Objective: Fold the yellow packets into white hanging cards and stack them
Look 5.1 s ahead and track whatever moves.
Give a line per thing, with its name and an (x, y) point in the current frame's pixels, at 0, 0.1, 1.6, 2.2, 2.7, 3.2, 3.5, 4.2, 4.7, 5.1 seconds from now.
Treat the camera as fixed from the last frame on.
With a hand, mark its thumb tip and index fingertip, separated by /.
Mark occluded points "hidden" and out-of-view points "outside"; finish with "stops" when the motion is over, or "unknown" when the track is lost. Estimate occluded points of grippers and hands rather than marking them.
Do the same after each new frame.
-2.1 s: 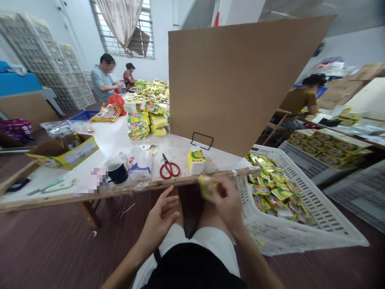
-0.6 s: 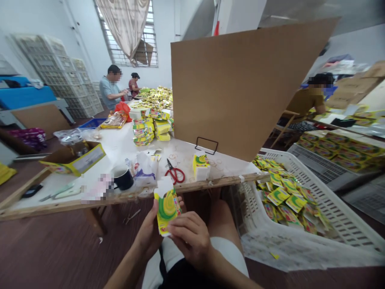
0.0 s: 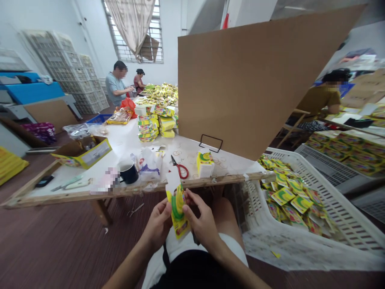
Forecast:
yellow-green card packet: (178, 209) (178, 208) (187, 217) (186, 220) (188, 225) hidden hidden hidden hidden hidden
yellow-green card packet: hidden hidden hidden hidden hidden (204, 159) (204, 161) (170, 204) (179, 208) (184, 206)
left hand: (172, 203)/(180, 197) (176, 204)/(180, 196) (184, 214)/(183, 196) (185, 215)/(183, 196) (186, 217)/(184, 199) (190, 220)/(185, 194) (190, 222)/(190, 205) (167, 196)/(179, 194) (177, 208)/(185, 202) (183, 209)/(189, 207)
right hand: (184, 209)/(186, 192) (180, 208)/(182, 192) (192, 209)/(189, 197) (188, 212)/(186, 196) (193, 207)/(186, 198) (247, 177)/(251, 170) (206, 167)/(209, 161) (176, 223)/(178, 230) (186, 209)/(185, 197) (188, 203)/(187, 208)

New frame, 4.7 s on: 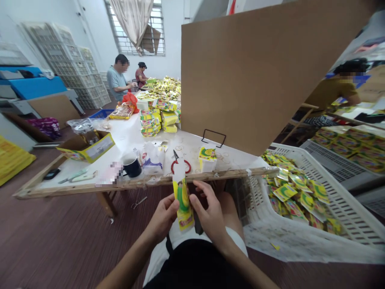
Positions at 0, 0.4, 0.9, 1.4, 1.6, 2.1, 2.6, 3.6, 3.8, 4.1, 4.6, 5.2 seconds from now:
yellow-green card packet: (182, 199) (187, 198) (189, 203) (194, 214) (192, 216) (191, 218) (187, 213) (189, 200) (190, 207) (306, 162) hidden hidden
yellow-green card packet: hidden hidden hidden hidden hidden hidden hidden hidden hidden (209, 154) (207, 154) (177, 198)
left hand: (180, 200)/(188, 194) (186, 201)/(192, 200) (185, 205)/(182, 187) (190, 212)/(186, 189) (189, 211)/(188, 194) (188, 210)/(188, 191) (186, 207)/(185, 190) (183, 204)/(184, 191) (185, 205)/(187, 195) (189, 206)/(183, 183) (184, 204)/(184, 192) (169, 191)/(184, 190)
right hand: (189, 201)/(188, 190) (190, 195)/(190, 200) (194, 200)/(192, 189) (199, 196)/(198, 183) (201, 197)/(193, 194) (195, 202)/(192, 193) (192, 204)/(190, 192) (193, 200)/(190, 193) (197, 201)/(193, 199) (254, 164)/(256, 158) (204, 159)/(204, 160) (185, 217)/(179, 211)

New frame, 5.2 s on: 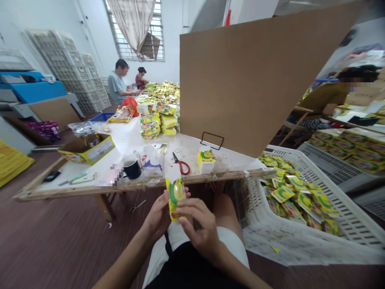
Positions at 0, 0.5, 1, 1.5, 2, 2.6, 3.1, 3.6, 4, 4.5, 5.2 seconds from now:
yellow-green card packet: (176, 195) (183, 200) (182, 198) (191, 214) (188, 212) (184, 211) (183, 207) hidden hidden hidden hidden
yellow-green card packet: hidden hidden hidden hidden hidden hidden hidden (205, 156) (204, 156) (178, 195) (173, 191)
yellow-green card packet: hidden hidden hidden hidden hidden hidden hidden hidden hidden (194, 189) (204, 208)
left hand: (168, 190)/(183, 190) (181, 199)/(185, 192) (180, 200)/(172, 182) (187, 213)/(183, 196) (185, 207)/(183, 192) (184, 207)/(182, 191) (183, 206)/(186, 199) (186, 208)/(191, 197) (182, 206)/(185, 199) (172, 189)/(187, 191) (172, 188)/(178, 186)
right hand: (183, 214)/(178, 208) (187, 194)/(184, 190) (190, 196)/(191, 183) (196, 195)/(193, 200) (194, 200)/(190, 191) (189, 203)/(189, 190) (191, 202)/(190, 204) (216, 167)/(217, 162) (203, 161)/(205, 165) (176, 221)/(173, 221) (204, 210)/(202, 200)

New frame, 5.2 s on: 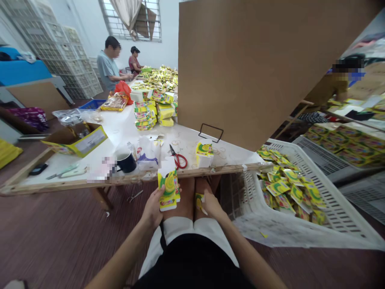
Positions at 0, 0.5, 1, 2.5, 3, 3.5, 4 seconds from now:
yellow-green card packet: (168, 189) (161, 189) (173, 199) (177, 209) (182, 205) (190, 225) (186, 216)
yellow-green card packet: (201, 204) (182, 167) (177, 165) stops
left hand: (168, 187)/(175, 183) (161, 187)/(164, 178) (168, 190)/(181, 188) (176, 202)/(183, 200) (179, 207)/(174, 187) (187, 226)/(181, 195) (185, 214)/(183, 191)
right hand: (201, 205)/(199, 195) (192, 172)/(197, 163) (181, 196)/(179, 179) (186, 196)/(192, 181) (189, 197)/(191, 186) (196, 201)/(193, 197) (189, 205)/(188, 193)

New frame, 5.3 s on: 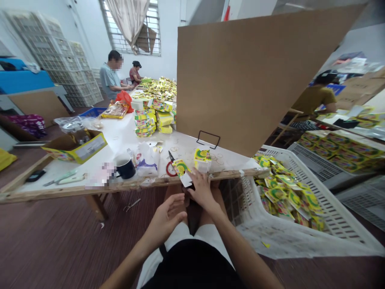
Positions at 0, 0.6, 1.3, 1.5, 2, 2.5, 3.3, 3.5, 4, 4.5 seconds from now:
yellow-green card packet: (182, 171) (190, 216) (184, 218) (183, 212) (184, 207) (188, 217) (189, 223) (188, 221) (187, 219) (188, 217)
left hand: (186, 212)/(183, 196) (189, 212)/(191, 210) (180, 203)/(191, 215) (182, 202)/(186, 203) (181, 204)/(173, 186) (186, 214)/(182, 193) (186, 215)/(187, 197) (187, 215)/(186, 197) (184, 211)/(183, 195) (185, 214)/(187, 204)
right hand: (196, 184)/(192, 173) (210, 185)/(205, 182) (190, 202)/(190, 200) (191, 201)/(195, 188) (191, 201)/(191, 192) (196, 201)/(193, 194) (193, 213)/(192, 200) (192, 212)/(191, 199) (195, 202)/(191, 194) (190, 207)/(190, 209)

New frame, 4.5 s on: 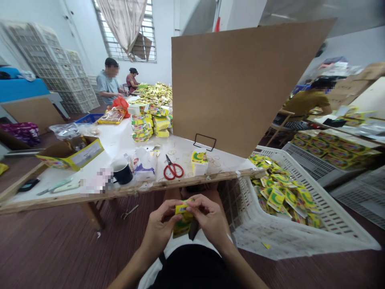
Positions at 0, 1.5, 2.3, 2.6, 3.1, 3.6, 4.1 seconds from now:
yellow-green card packet: (199, 157) (199, 158) (175, 204) (174, 204) (182, 210) (184, 215) (185, 217)
left hand: (182, 215)/(183, 205) (179, 206)/(181, 199) (171, 200)/(176, 193) (174, 201)/(175, 195) (180, 212)/(175, 192) (183, 217)/(175, 189) (185, 215)/(182, 195)
right hand: (186, 207)/(186, 210) (195, 161)/(193, 161) (182, 203)/(182, 192) (180, 202)/(179, 204) (187, 203)/(186, 189) (192, 199)/(191, 187) (188, 206)/(186, 194)

